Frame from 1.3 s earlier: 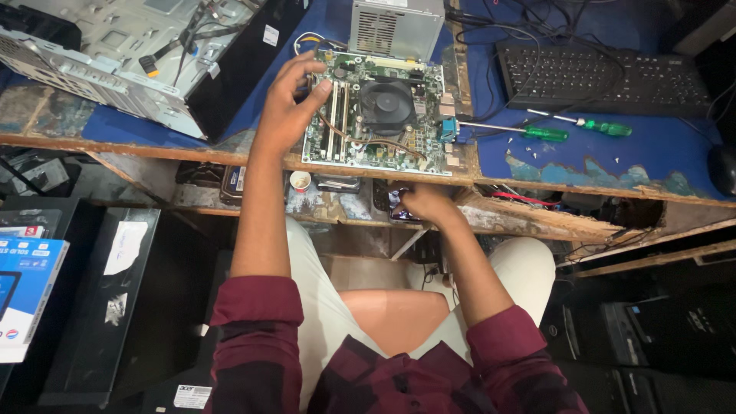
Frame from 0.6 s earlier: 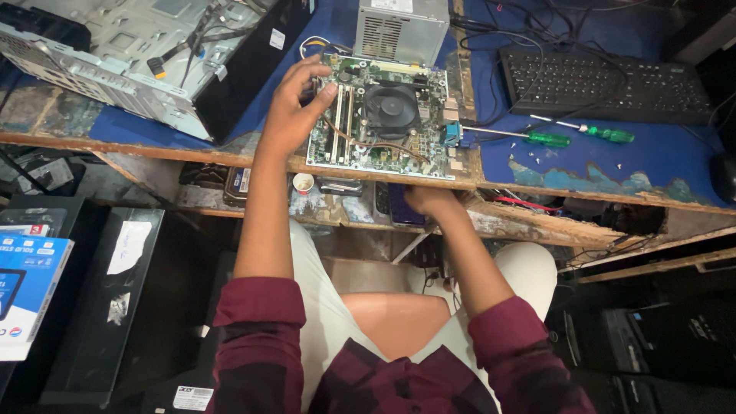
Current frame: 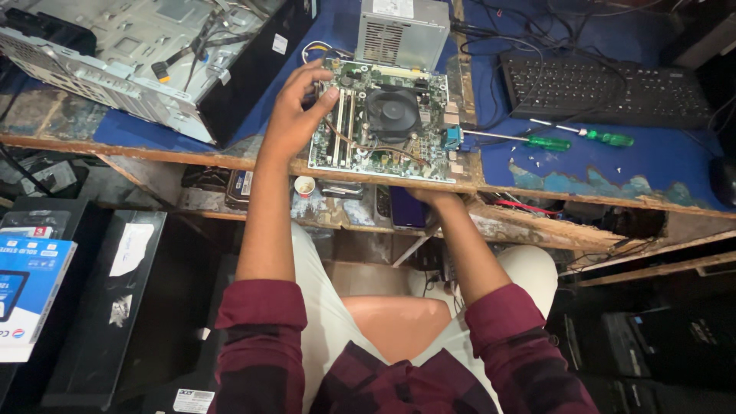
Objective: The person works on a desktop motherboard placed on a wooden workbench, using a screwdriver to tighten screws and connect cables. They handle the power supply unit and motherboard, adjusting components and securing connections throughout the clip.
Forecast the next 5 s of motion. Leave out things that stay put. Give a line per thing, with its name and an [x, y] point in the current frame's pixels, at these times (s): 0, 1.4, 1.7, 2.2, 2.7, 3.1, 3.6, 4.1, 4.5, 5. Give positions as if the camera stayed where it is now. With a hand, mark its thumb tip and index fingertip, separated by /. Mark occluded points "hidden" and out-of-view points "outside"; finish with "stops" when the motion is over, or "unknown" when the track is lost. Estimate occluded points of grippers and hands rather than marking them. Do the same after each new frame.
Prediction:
right hand: [389, 170]/[389, 152] [385, 170]/[389, 154] [381, 218]/[368, 213] [500, 117]/[494, 123] [429, 218]/[418, 218] [408, 188]/[409, 173] [395, 189]/[402, 188] [423, 207]/[419, 193] [431, 217]/[416, 189] [431, 219]/[417, 193]

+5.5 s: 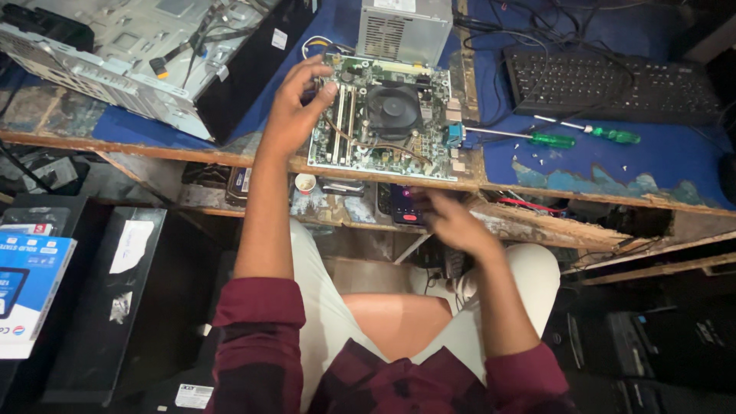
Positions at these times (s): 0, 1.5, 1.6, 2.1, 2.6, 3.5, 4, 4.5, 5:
left hand: [335, 86]/[332, 71] [346, 125]/[340, 82] [345, 124]/[338, 83] [340, 116]/[333, 83] [340, 118]/[333, 80] [347, 119]/[339, 84] [346, 119]/[340, 87] [347, 123]/[339, 89] [354, 115]/[343, 88]
right hand: [427, 217]/[411, 190] [450, 148]/[464, 104] [448, 150]/[462, 106] [450, 150]/[463, 113] [450, 150]/[462, 112] [481, 140]/[473, 125] [487, 138]/[475, 122] [481, 137]/[476, 124] [478, 128]/[481, 121]

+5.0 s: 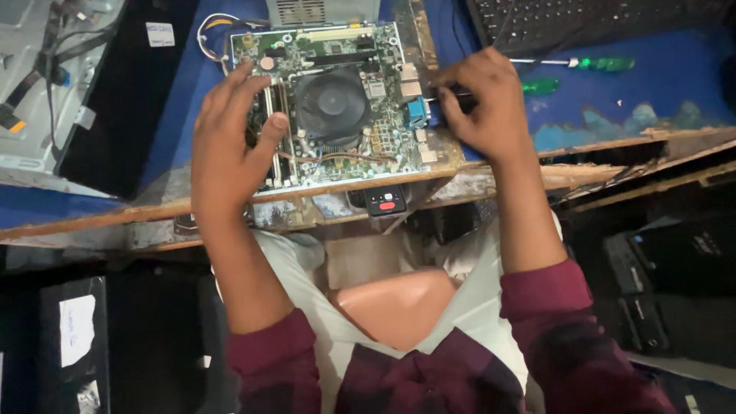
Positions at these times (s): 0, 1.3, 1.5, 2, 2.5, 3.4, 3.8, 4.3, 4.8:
right hand: [443, 92]/[445, 83] [440, 97]/[437, 88] [455, 102]/[438, 87] [451, 102]/[436, 87] stops

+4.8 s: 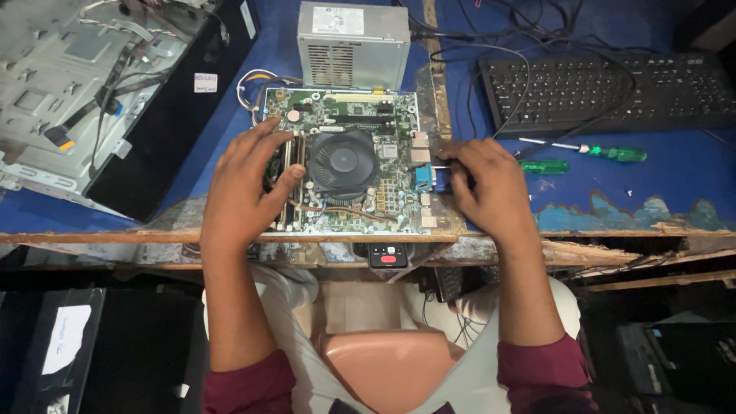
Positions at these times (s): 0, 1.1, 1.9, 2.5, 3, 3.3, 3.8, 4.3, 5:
right hand: [458, 172]/[447, 153] [456, 170]/[445, 156] [455, 171]/[446, 153] [457, 173]/[446, 153] [461, 179]/[445, 144] [468, 177]/[447, 137] [472, 173]/[447, 138] [475, 173]/[449, 137] [473, 181]/[447, 147]

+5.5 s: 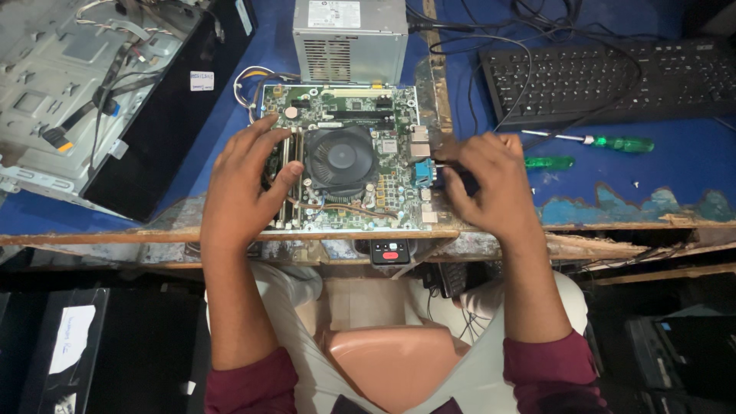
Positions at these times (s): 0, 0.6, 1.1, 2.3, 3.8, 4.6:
long green-handled screwdriver: [528, 162] [550, 152] [549, 147] [545, 149] [545, 153] [541, 159]
right hand: [450, 174]/[448, 161] [471, 166]/[452, 152] [470, 179]/[446, 164] stops

